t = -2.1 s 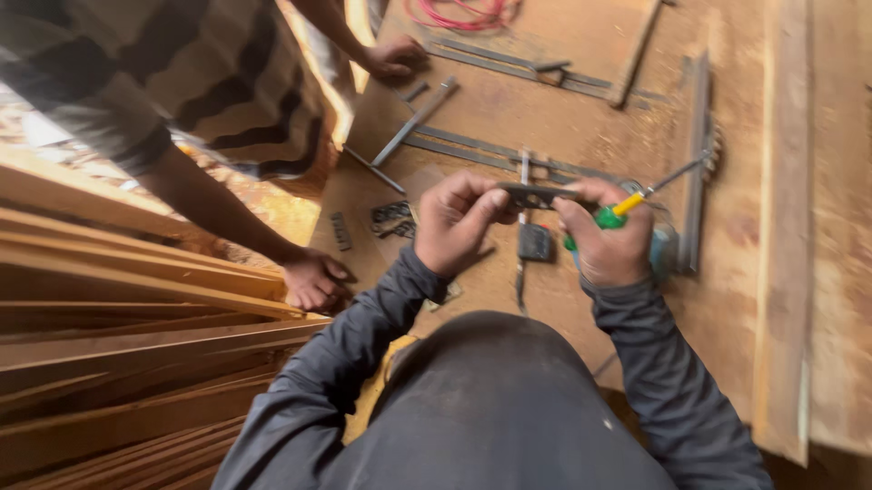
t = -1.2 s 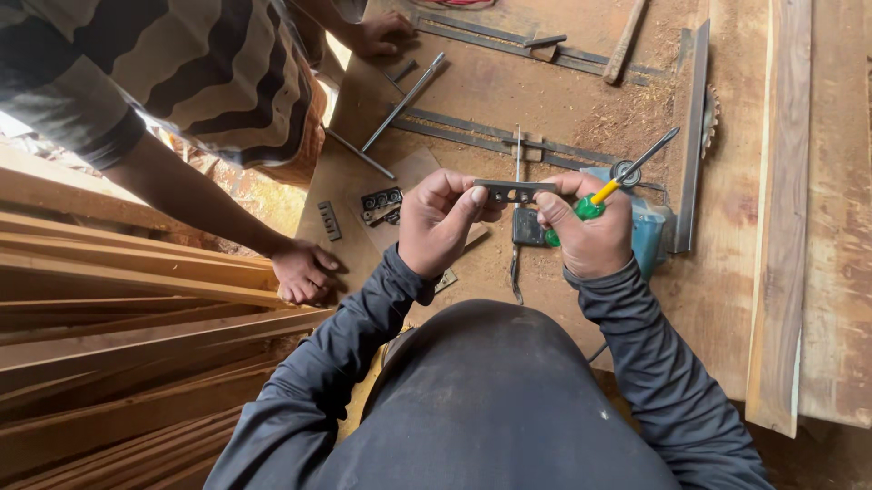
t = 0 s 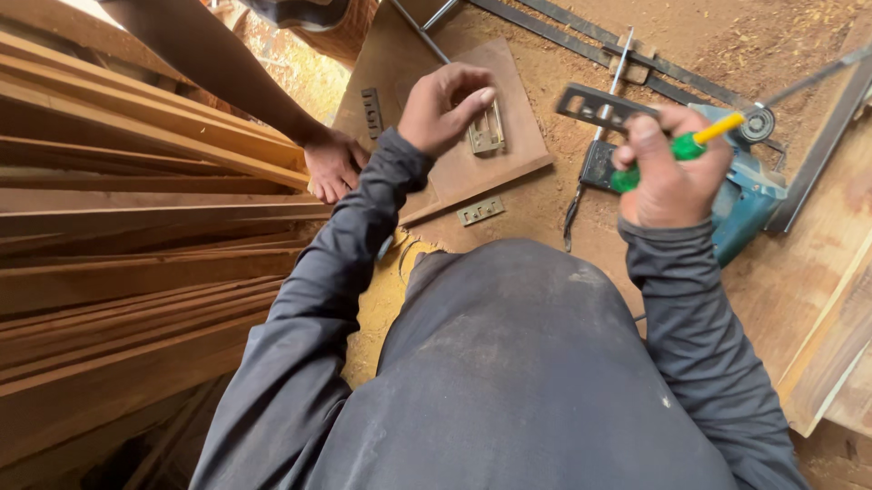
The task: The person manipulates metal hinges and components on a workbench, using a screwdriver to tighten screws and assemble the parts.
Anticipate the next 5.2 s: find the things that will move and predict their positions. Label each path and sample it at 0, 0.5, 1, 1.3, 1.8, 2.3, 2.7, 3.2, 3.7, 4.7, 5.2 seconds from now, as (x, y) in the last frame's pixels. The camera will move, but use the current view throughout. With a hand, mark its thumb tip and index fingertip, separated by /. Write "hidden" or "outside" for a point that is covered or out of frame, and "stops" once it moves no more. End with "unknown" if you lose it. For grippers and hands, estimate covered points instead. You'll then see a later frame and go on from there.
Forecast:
green and yellow screwdriver: (719, 128) (686, 188) (617, 159) (574, 142) (553, 149) (545, 152) (544, 151) (542, 152) (550, 160) (534, 157) (540, 157)
dark slotted metal plate: (608, 110) (602, 169) (551, 158) (512, 154) (502, 164) (500, 166) stops
brass rectangular metal bracket: (485, 129) (484, 118) (499, 139) (499, 138) (499, 147) (497, 147) (496, 145) (497, 143) (498, 142) (498, 144) (498, 150)
left hand: (489, 102)/(485, 80) (475, 152)/(492, 79) (482, 174)/(477, 130) (476, 156)/(472, 137) (476, 159)/(468, 139) (475, 159)/(460, 137) (475, 158)/(463, 139) (478, 160)/(466, 141) (481, 177)/(471, 133) (483, 172)/(476, 134) (478, 174)/(464, 142)
right hand: (641, 123)/(641, 125) (628, 177)/(630, 176) (575, 163)/(573, 163) (542, 155)/(541, 156) (523, 160)/(527, 159) (521, 165)/(528, 165) (520, 165)/(529, 165) (518, 165)/(528, 167) (526, 175)/(534, 157) stops

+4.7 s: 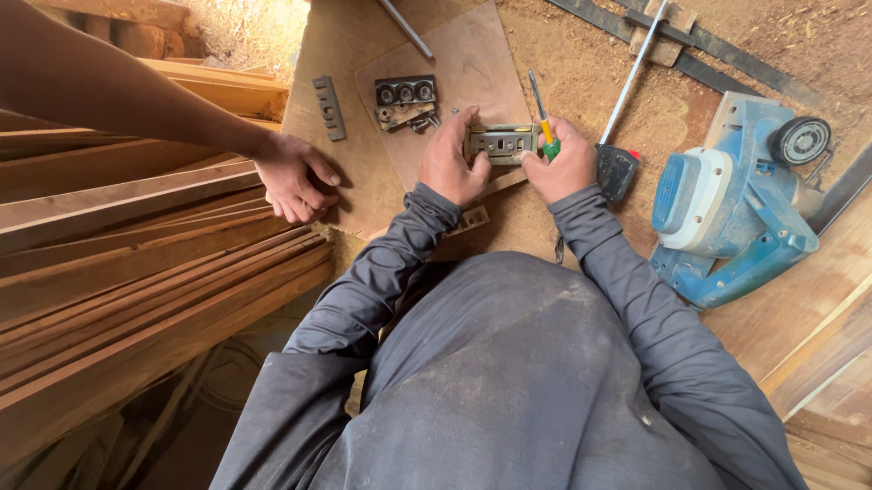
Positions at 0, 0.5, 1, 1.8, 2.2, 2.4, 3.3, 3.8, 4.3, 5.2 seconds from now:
green and yellow screwdriver: (546, 131) (555, 129) (555, 131) (565, 124) (568, 120) (572, 124) (580, 120) (659, 145) (695, 195) (686, 191)
dark slotted metal plate: (500, 143) (501, 146) (501, 147) (500, 142) (500, 139) (499, 139) (503, 134) (550, 127) (572, 166) (572, 179)
brass rectangular metal bracket: (500, 144) (501, 146) (501, 148) (502, 144) (500, 140) (499, 140) (503, 137) (549, 127) (572, 166) (572, 179)
left hand: (480, 155)/(473, 106) (474, 153)/(457, 109) (474, 151)/(459, 112) (458, 156)/(445, 127) (456, 152)/(446, 124) (465, 152)/(452, 121) (474, 153)/(458, 106) (526, 162)/(520, 116) (565, 193)/(560, 152) (568, 207)/(554, 161)
right hand: (525, 153)/(538, 120) (528, 148)/(540, 121) (528, 145)/(539, 123) (537, 140)/(542, 124) (539, 139)/(543, 121) (545, 141)/(549, 123) (546, 148)/(552, 122) (596, 162)/(612, 124) (622, 208)/(641, 159) (616, 217)/(647, 166)

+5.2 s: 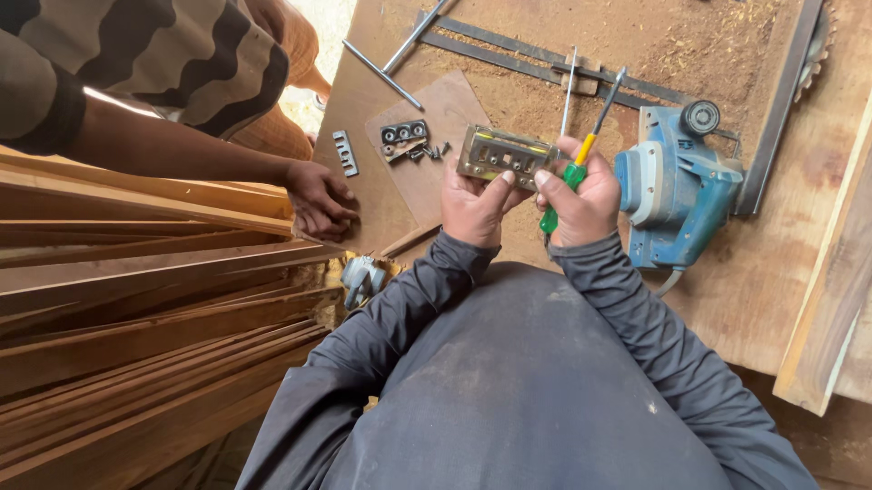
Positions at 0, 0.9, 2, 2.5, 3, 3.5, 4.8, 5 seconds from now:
green and yellow screwdriver: (585, 150) (577, 158) (571, 154) (562, 153) (549, 156) (616, 192) (508, 207) (506, 207)
dark slotted metal plate: (508, 158) (504, 167) (505, 174) (497, 173) (486, 172) (461, 166) (454, 170) (450, 168)
brass rectangular metal bracket: (508, 158) (504, 167) (504, 174) (497, 174) (484, 174) (460, 166) (451, 169) (448, 168)
left hand: (510, 175)/(493, 148) (503, 182)/(485, 158) (503, 189)/(486, 163) (495, 185)/(483, 167) (481, 180)/(468, 162) (459, 175)/(447, 156) (459, 182)/(443, 174) (458, 183)/(442, 174)
right hand: (545, 177)/(557, 144) (537, 185)/(550, 155) (530, 177)/(546, 159) (523, 180)/(539, 161) (516, 181)/(530, 163) (586, 215)/(591, 193) (538, 232)/(536, 204) (535, 233)/(533, 202)

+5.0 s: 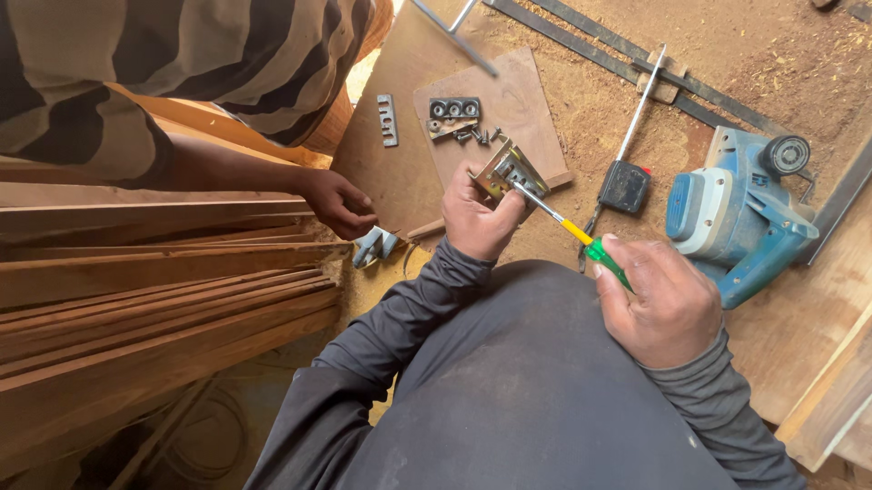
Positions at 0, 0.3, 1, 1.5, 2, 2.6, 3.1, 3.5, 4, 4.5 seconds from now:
green and yellow screwdriver: (576, 233) (582, 235) (584, 245) (606, 243) (606, 241) (602, 243) (596, 251) (589, 261) (587, 263) (599, 265)
dark slotted metal plate: (512, 173) (514, 175) (515, 190) hidden hidden hidden hidden hidden hidden (534, 195)
brass rectangular metal bracket: (510, 171) (510, 175) (511, 181) (534, 179) (536, 184) (535, 180) (536, 189) stops
left hand: (516, 190)/(502, 177) (518, 192)/(504, 180) (518, 205)/(506, 188) (539, 201)/(525, 188) stops
right hand: (602, 268)/(611, 236) (613, 269)/(611, 242) (613, 284)/(613, 245) (630, 282)/(632, 236) (634, 273)/(626, 243) (627, 282)/(621, 247) (621, 291)/(616, 255) (625, 292)/(619, 262) (620, 299)/(616, 268) (619, 307)/(625, 270)

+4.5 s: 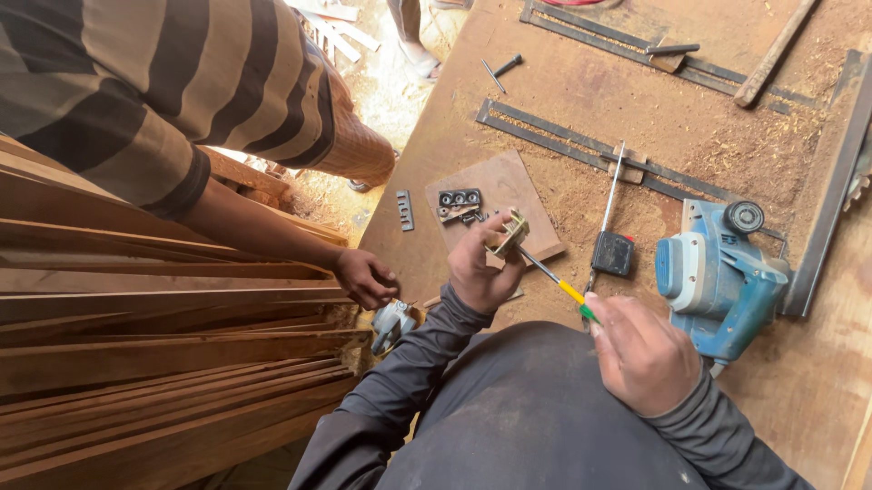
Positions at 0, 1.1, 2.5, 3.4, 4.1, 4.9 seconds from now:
green and yellow screwdriver: (572, 293) (580, 306) (629, 311) (581, 309) (561, 285) (567, 293)
dark slotted metal plate: (511, 241) hidden (476, 230) (480, 226) (489, 231) (497, 239)
brass rectangular metal bracket: (507, 234) (515, 238) (476, 228) (478, 227) (488, 231) (491, 236)
left hand: (516, 246)/(500, 239) (525, 252)/(508, 242) (473, 235)/(467, 206) (481, 231)/(466, 212) (494, 240)/(477, 233) (502, 252)/(479, 243)
right hand: (597, 329)/(593, 293) (609, 339)/(603, 308) (651, 356)/(650, 322) (613, 345)/(620, 311) (591, 321)/(594, 290) (601, 316)/(591, 286)

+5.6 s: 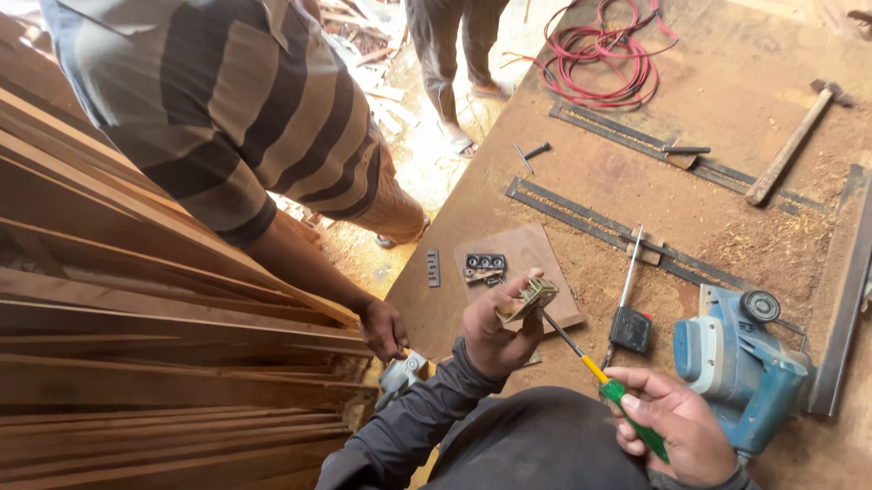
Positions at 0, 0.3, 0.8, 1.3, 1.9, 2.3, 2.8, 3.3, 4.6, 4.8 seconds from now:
green and yellow screwdriver: (594, 369) (593, 368) (581, 359) (588, 376) (595, 372) (591, 381) (608, 376) (600, 379) (594, 379) (587, 385)
dark slotted metal plate: (526, 304) (529, 303) (534, 299) hidden hidden hidden hidden hidden (544, 297) (541, 295)
brass rectangular metal bracket: (527, 299) (530, 294) (530, 293) (546, 299) (541, 300) (542, 298) (549, 297) (543, 295) (540, 290) (536, 290)
left hand: (537, 309)/(519, 307) (535, 302)/(527, 287) (539, 300)/(526, 296) (554, 308)/(539, 303) (550, 309)/(536, 301) (553, 308)/(539, 299) (562, 305)/(543, 303) (557, 306)/(536, 300) (551, 304)/(525, 296) (553, 308)/(523, 296)
right hand: (629, 403)/(609, 373) (614, 413)/(616, 373) (607, 395)/(593, 366) (610, 418)/(606, 382) (618, 419)/(619, 375) (618, 427)/(601, 388) (628, 426)/(632, 379) (644, 420)/(611, 385) (614, 435)/(608, 382) (611, 436)/(593, 385)

